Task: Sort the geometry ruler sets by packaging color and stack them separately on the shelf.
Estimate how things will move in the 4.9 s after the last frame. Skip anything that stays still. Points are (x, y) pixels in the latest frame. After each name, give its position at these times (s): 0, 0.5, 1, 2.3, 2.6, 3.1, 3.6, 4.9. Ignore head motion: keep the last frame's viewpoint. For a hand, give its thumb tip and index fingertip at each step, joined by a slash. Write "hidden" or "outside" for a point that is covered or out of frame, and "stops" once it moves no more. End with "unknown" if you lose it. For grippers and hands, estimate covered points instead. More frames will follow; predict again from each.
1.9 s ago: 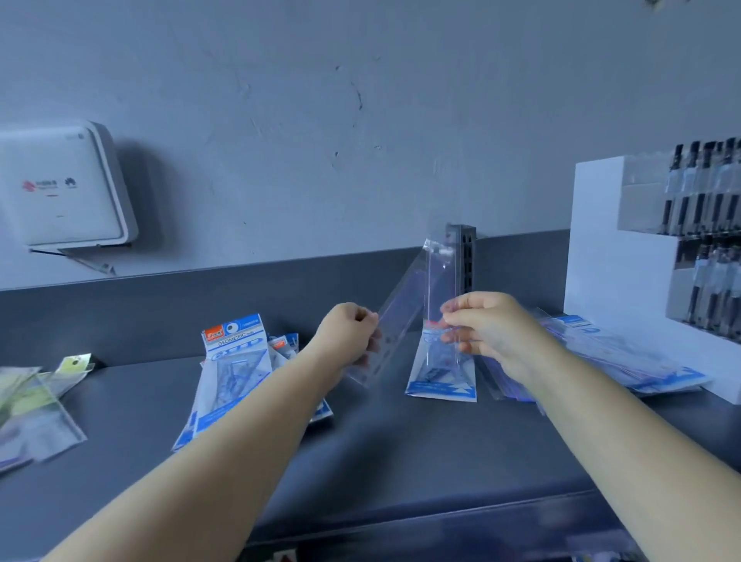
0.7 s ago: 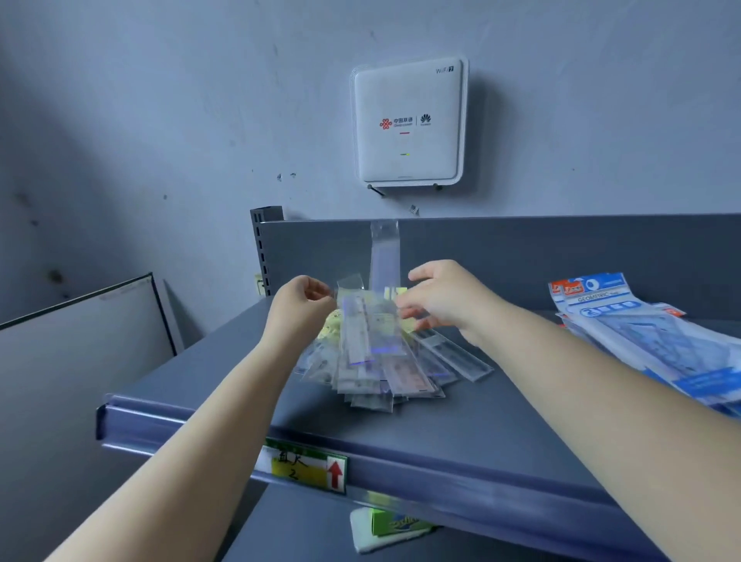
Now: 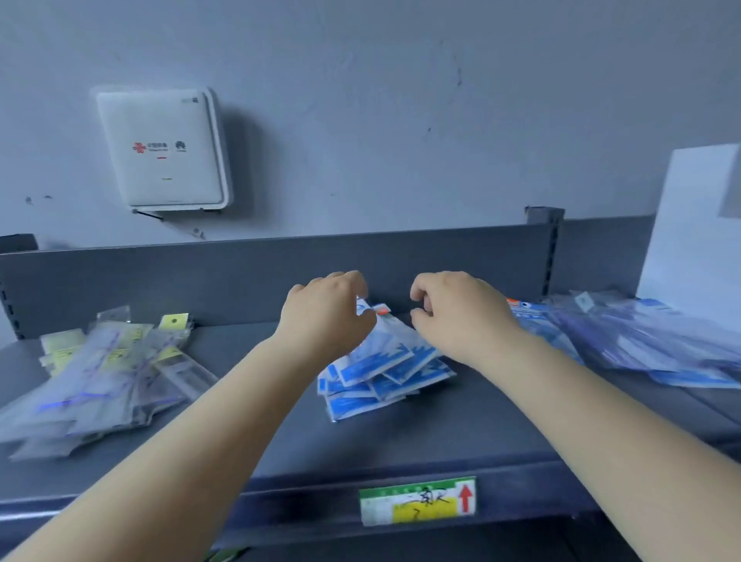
blue geometry set packet: (542, 328) (542, 328) (533, 330) (382, 297) (391, 324) stops
purple-tinted ruler in clear sleeve: hidden (615, 340) (603, 330) (453, 272) (355, 286) (114, 313) (60, 298) (213, 348)
clear ruler in plastic sleeve: hidden hidden hidden (484, 285) (385, 287) (181, 304) (4, 309) hidden
left hand: (369, 298)/(364, 284) (553, 335)/(531, 326) (548, 350)/(510, 328) (375, 322)/(367, 313) (330, 273)/(336, 290) (103, 308)/(96, 304) (33, 299)/(11, 310) (208, 290)/(217, 275)
right hand: (416, 300)/(409, 292) (626, 329)/(619, 326) (583, 352)/(626, 355) (476, 279)/(476, 267) (373, 289)/(378, 273) (165, 292)/(175, 284) (21, 323)/(44, 325) (280, 303)/(282, 306)

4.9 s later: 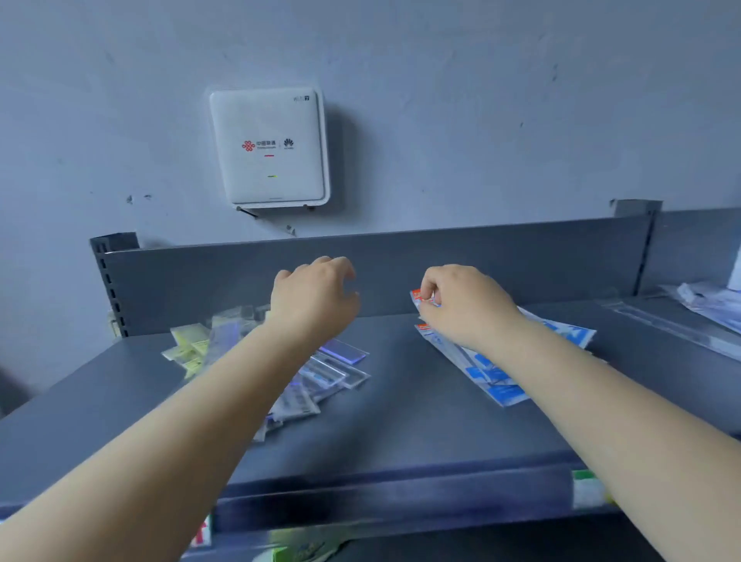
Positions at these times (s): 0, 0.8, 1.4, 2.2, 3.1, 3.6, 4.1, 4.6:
blue geometry set packet: outside outside outside (721, 343) (643, 255) (504, 311) stops
purple-tinted ruler in clear sleeve: hidden hidden outside outside (730, 278) (582, 271) (355, 324) (314, 341)
left hand: (349, 282)/(350, 268) outside/(720, 301) outside/(705, 316) (713, 334)/(675, 341) (606, 274)/(587, 253) (480, 314)/(457, 304) (280, 324)/(268, 303) (256, 309)/(243, 296)
right hand: (425, 294)/(423, 297) outside outside outside outside/(727, 258) (592, 283)/(578, 256) (366, 344)/(356, 315) (322, 302)/(319, 285)

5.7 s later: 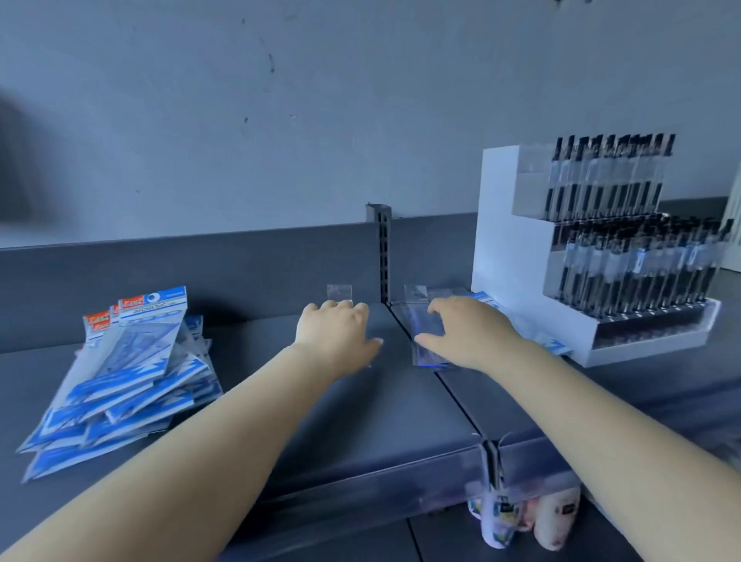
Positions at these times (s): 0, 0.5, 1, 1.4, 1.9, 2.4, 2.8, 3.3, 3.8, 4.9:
clear ruler in plastic sleeve: (340, 299) (350, 323) (353, 328) (318, 293) (60, 301) outside outside hidden hidden hidden
clear ruler in plastic sleeve: (423, 324) (403, 326) (432, 287) (401, 290) (143, 308) outside outside hidden hidden hidden
left hand: (381, 333)/(359, 313) (339, 344)/(328, 332) (334, 345)/(330, 331) (311, 305)/(317, 290) (57, 326)/(46, 293) outside outside outside (288, 321)/(287, 284) (413, 358)/(410, 343)
right hand: (414, 332)/(432, 315) (425, 339)/(429, 339) (453, 296)/(440, 292) (412, 282)/(404, 263) (151, 310)/(144, 277) outside outside outside (302, 320)/(320, 297) (428, 348)/(443, 337)

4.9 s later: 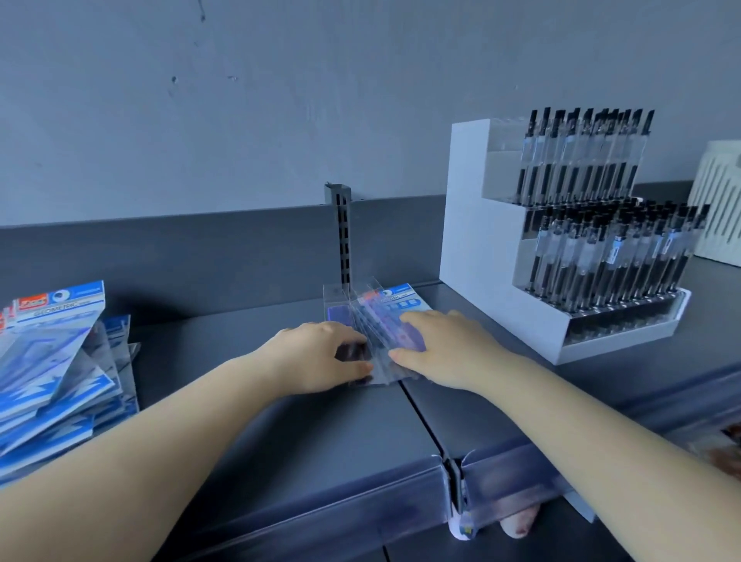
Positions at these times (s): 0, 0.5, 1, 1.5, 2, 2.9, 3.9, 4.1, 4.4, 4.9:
purple-tinted ruler in clear sleeve: (394, 324) (399, 310) (398, 257) (281, 281) outside outside hidden hidden hidden hidden
clear ruler in plastic sleeve: hidden (384, 311) (362, 269) (241, 305) outside outside hidden hidden hidden hidden
purple-tinted ruler in clear sleeve: (340, 322) (313, 333) (302, 337) (309, 332) (314, 327) (314, 327) (314, 327) (314, 327) (301, 324) (276, 297)
clear ruler in plastic sleeve: hidden (363, 357) (363, 357) (363, 357) (363, 357) (363, 357) (363, 357) (363, 357) (371, 331) (356, 295)
left hand: (372, 360)/(370, 341) (326, 355)/(302, 326) (337, 280)/(337, 296) (260, 287)/(243, 270) outside outside (307, 350)/(284, 334) (330, 350)/(290, 341) (290, 350)/(274, 316) (246, 329)/(255, 323)
right hand: (389, 347)/(406, 333) (422, 322)/(419, 311) (414, 291)/(410, 281) (273, 326)/(288, 325) outside outside (342, 354)/(371, 333) (342, 354)/(386, 348) (373, 343)/(395, 340) (382, 299)/(370, 288)

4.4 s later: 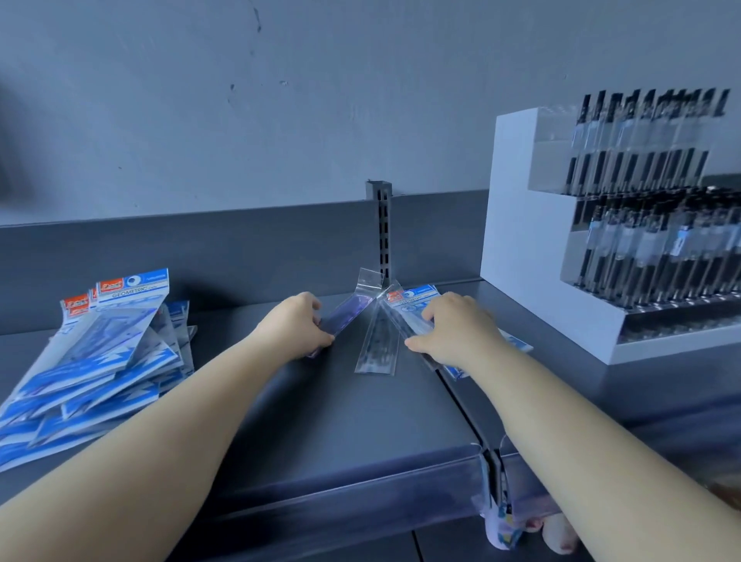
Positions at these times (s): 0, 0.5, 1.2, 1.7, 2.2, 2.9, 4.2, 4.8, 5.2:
purple-tinted ruler in clear sleeve: (342, 315) (319, 287) (37, 230) outside outside outside hidden hidden hidden
clear ruler in plastic sleeve: (411, 319) (397, 281) (24, 248) outside outside hidden hidden hidden hidden
clear ruler in plastic sleeve: (380, 336) (380, 336) (380, 336) (380, 336) (380, 336) (380, 336) (362, 327) (298, 270) (30, 269)
blue geometry set packet: (434, 319) (434, 319) (434, 319) (434, 319) (434, 319) (434, 319) (457, 307) (413, 258) (203, 244)
left hand: (330, 339)/(316, 306) (291, 316)/(299, 311) (61, 299)/(44, 279) outside outside outside (352, 337)/(337, 327) (284, 305)/(288, 294) (60, 305)/(48, 289)
right hand: (411, 335)/(434, 332) (422, 290)/(410, 279) (123, 287)/(122, 263) outside outside outside (462, 317)/(482, 291) (431, 279)/(424, 267) (208, 278)/(203, 259)

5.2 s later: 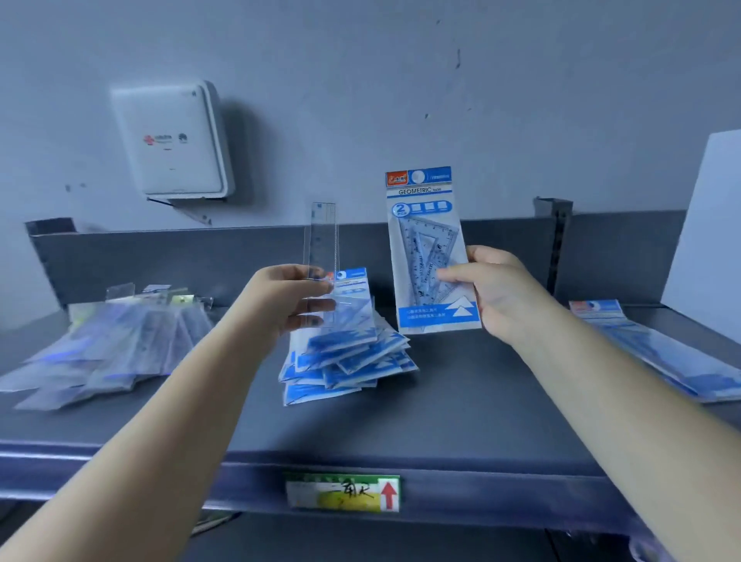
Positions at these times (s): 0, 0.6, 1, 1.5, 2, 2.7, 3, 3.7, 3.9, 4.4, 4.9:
clear ruler in plastic sleeve: (321, 261) (110, 336) hidden hidden hidden hidden hidden hidden hidden hidden hidden
blue geometry set packet: (432, 250) (315, 252) (330, 310) (330, 310) (330, 310) (330, 310) (330, 310) hidden hidden hidden hidden
blue geometry set packet: hidden hidden hidden hidden (614, 341) (611, 289) (549, 265) (332, 307) (305, 318) (317, 313) (307, 350)
blue geometry set packet: (660, 350) (660, 350) (660, 350) (660, 350) (663, 344) (695, 280) (614, 256) (380, 240) (341, 297) (350, 302) (356, 324)
left hand: (329, 289)/(326, 277) (117, 339)/(106, 315) (208, 288)/(203, 272) (492, 305)/(482, 286) (607, 349)/(584, 349) (626, 315)/(618, 318) (546, 268)/(547, 262) (329, 307)/(314, 318) (312, 300)/(301, 306) (317, 286)/(312, 282) (179, 293)/(184, 280)
right hand: (434, 278)/(434, 263) (314, 268)/(317, 253) (337, 298)/(357, 261) (546, 315)/(553, 295) (642, 367)/(676, 346) (672, 289)/(695, 274) (613, 264)/(617, 263) (407, 259)/(409, 250) (362, 305)/(386, 288) (359, 291)/(365, 288) (255, 293)/(256, 288)

